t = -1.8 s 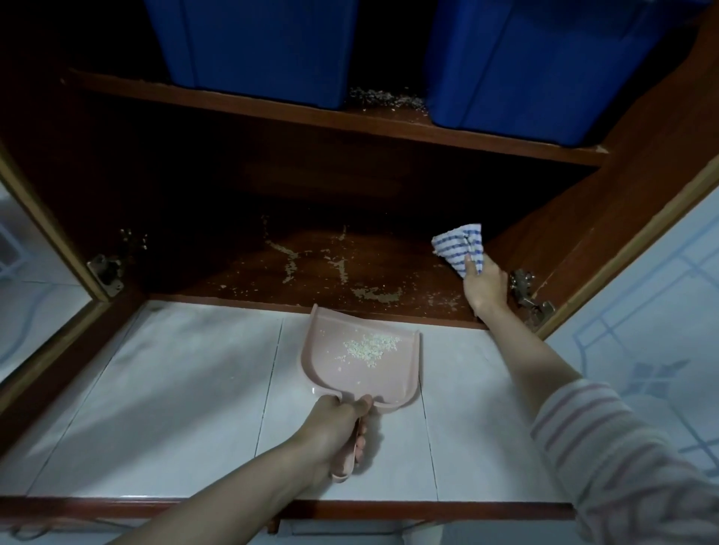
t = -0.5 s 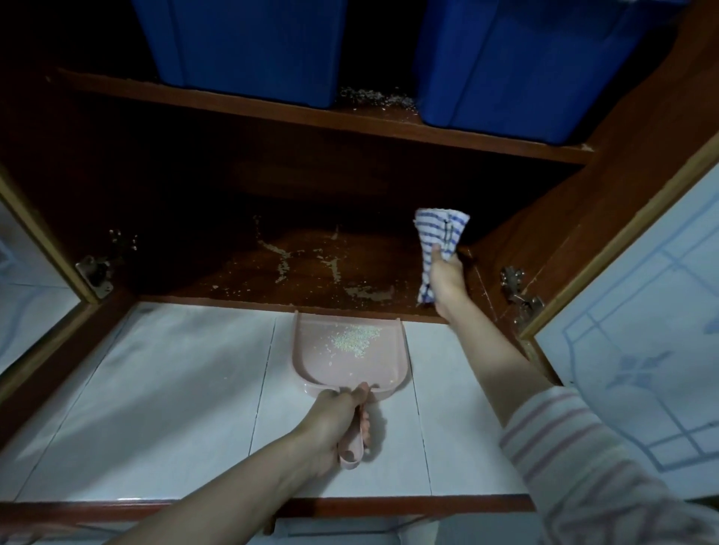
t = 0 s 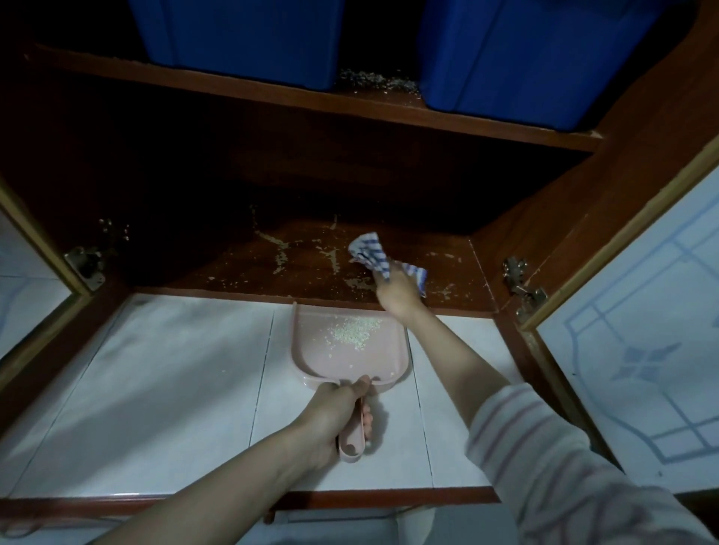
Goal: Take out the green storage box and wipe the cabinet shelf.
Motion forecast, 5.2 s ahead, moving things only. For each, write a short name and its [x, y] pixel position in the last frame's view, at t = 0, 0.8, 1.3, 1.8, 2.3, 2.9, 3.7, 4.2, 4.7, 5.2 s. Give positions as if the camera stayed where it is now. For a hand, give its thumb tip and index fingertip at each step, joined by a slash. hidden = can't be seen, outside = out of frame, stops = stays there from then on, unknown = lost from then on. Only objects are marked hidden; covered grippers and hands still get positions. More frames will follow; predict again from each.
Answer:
pink plastic dustpan: [349, 351] [350, 351] [350, 349] [297, 349] [289, 347] [290, 347] [282, 350] [288, 347] [286, 349] [281, 350]
blue and white striped cloth: [376, 258] [436, 250] [348, 227] [407, 248] [343, 216] [301, 258] [267, 292] [302, 265] [322, 235] [286, 279]
left hand: [365, 381]/[369, 396] [367, 379]/[368, 400] [364, 380]/[368, 395] [306, 377]/[314, 399] [299, 377]/[304, 399] [301, 374]/[309, 390] [300, 376]/[304, 394] [300, 376]/[307, 393] [297, 379]/[306, 402] [298, 381]/[295, 409]
right hand: [378, 268]/[378, 266] [446, 271]/[449, 258] [357, 229]/[347, 235] [405, 259]/[415, 256] [347, 223]/[342, 232] [310, 261]/[312, 266] [277, 297]/[274, 296] [308, 273]/[312, 264] [326, 237]/[321, 246] [297, 282]/[294, 291]

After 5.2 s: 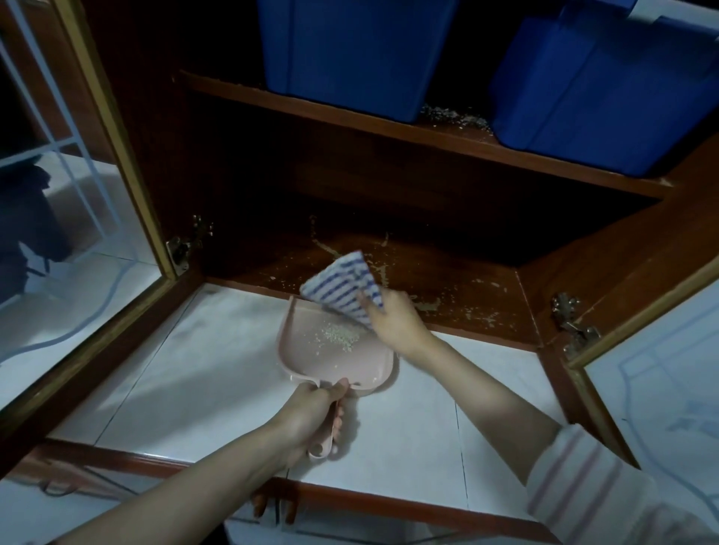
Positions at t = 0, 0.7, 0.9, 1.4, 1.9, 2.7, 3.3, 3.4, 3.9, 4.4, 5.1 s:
pink plastic dustpan: [334, 352] [332, 348] [332, 349] [296, 344] [283, 336] [249, 328] [249, 329] [247, 327] [274, 332] [276, 345] [287, 350]
blue and white striped cloth: [344, 287] [395, 253] [325, 275] [395, 235] [291, 250] [317, 231] [265, 246] [290, 239] [296, 291] [334, 275] [369, 271]
left hand: [345, 383]/[342, 409] [338, 378]/[342, 393] [337, 379]/[344, 396] [296, 376]/[298, 397] [281, 369]/[280, 386] [247, 359]/[238, 378] [247, 359]/[238, 376] [246, 361]/[239, 382] [296, 362]/[285, 385] [282, 375]/[269, 405] [296, 381]/[290, 405]
right hand: [355, 291]/[348, 299] [403, 262]/[400, 267] [333, 280]/[330, 290] [397, 242]/[399, 246] [295, 254]/[303, 247] [315, 238]/[324, 251] [274, 234]/[266, 253] [299, 230]/[292, 253] [309, 300]/[303, 302] [339, 274]/[334, 286] [376, 269]/[370, 277]

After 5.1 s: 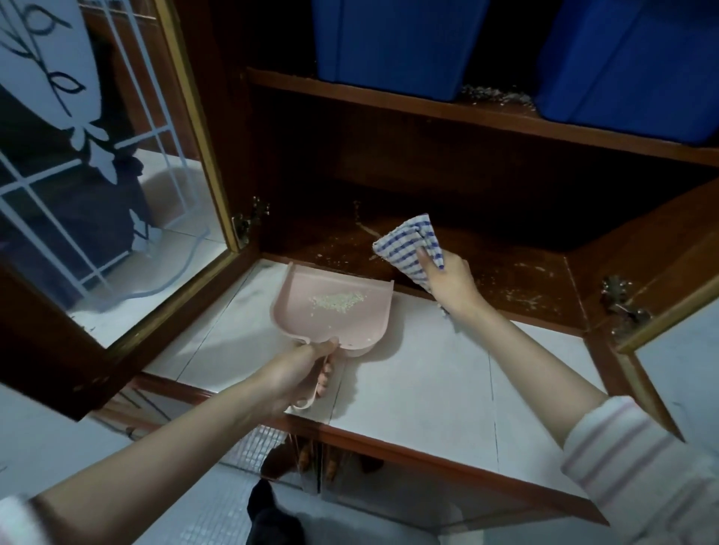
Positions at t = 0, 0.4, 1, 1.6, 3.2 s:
pink plastic dustpan: [333, 312] [270, 359] [256, 376] [291, 361] [273, 294]
blue and white striped cloth: [409, 247] [301, 255] [258, 303] [343, 317] [349, 344]
left hand: [339, 341]/[334, 359] [271, 393]/[270, 417] [258, 412]/[248, 436] [280, 390]/[279, 416] [267, 315]/[257, 332]
right hand: [416, 244]/[411, 253] [308, 256]/[305, 259] [275, 293]/[269, 308] [362, 300]/[352, 302] [371, 344]/[347, 348]

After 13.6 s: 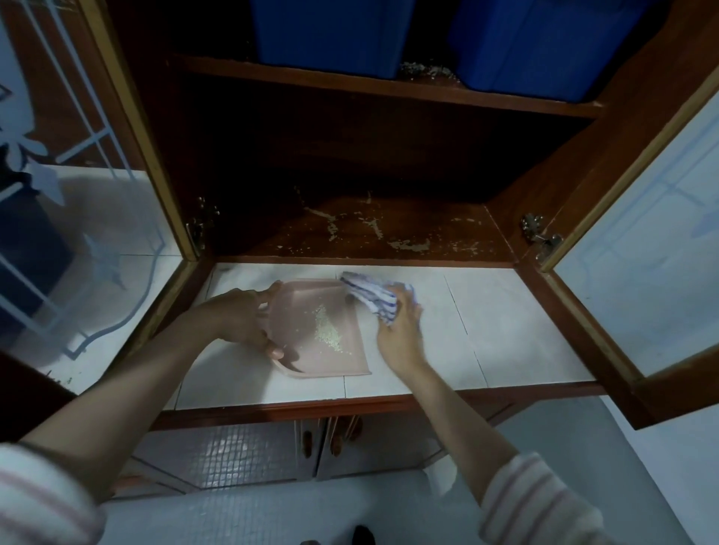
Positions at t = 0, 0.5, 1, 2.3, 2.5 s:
blue and white striped cloth: [376, 296] [448, 252] [350, 280] [491, 286] [458, 310]
left hand: [274, 352]/[274, 283] [279, 350]/[279, 281] [278, 348]/[266, 302] [289, 353]/[286, 277] [292, 353]/[286, 276]
right hand: [385, 321]/[380, 288] [442, 261]/[438, 260] [345, 286]/[333, 288] [490, 297]/[498, 294] [425, 302]/[440, 285]

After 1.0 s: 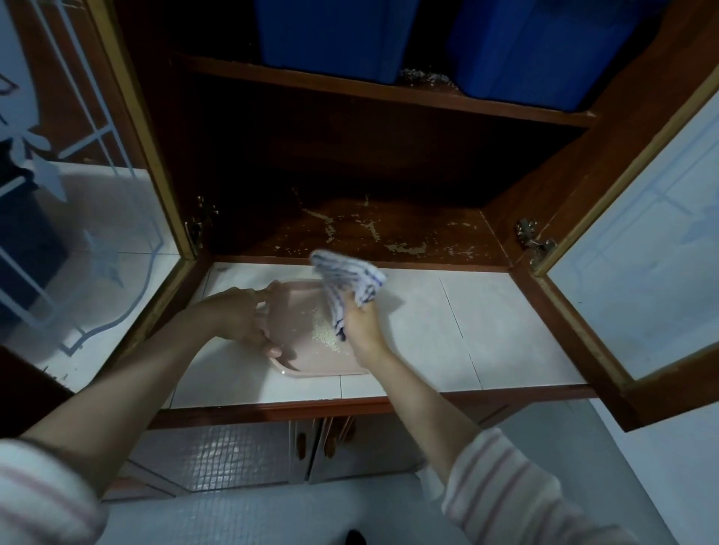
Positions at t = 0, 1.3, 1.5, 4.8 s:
pink plastic dustpan: [311, 330] [319, 328] [320, 328] [282, 337]
blue and white striped cloth: [347, 281] [485, 290] [453, 313] [413, 271]
left hand: [274, 348]/[263, 302] [286, 353]/[283, 277] [288, 353]/[283, 276] [243, 360]/[235, 295]
right hand: [343, 287]/[330, 289] [485, 300]/[493, 298] [421, 304]/[435, 287] [421, 250]/[407, 265]

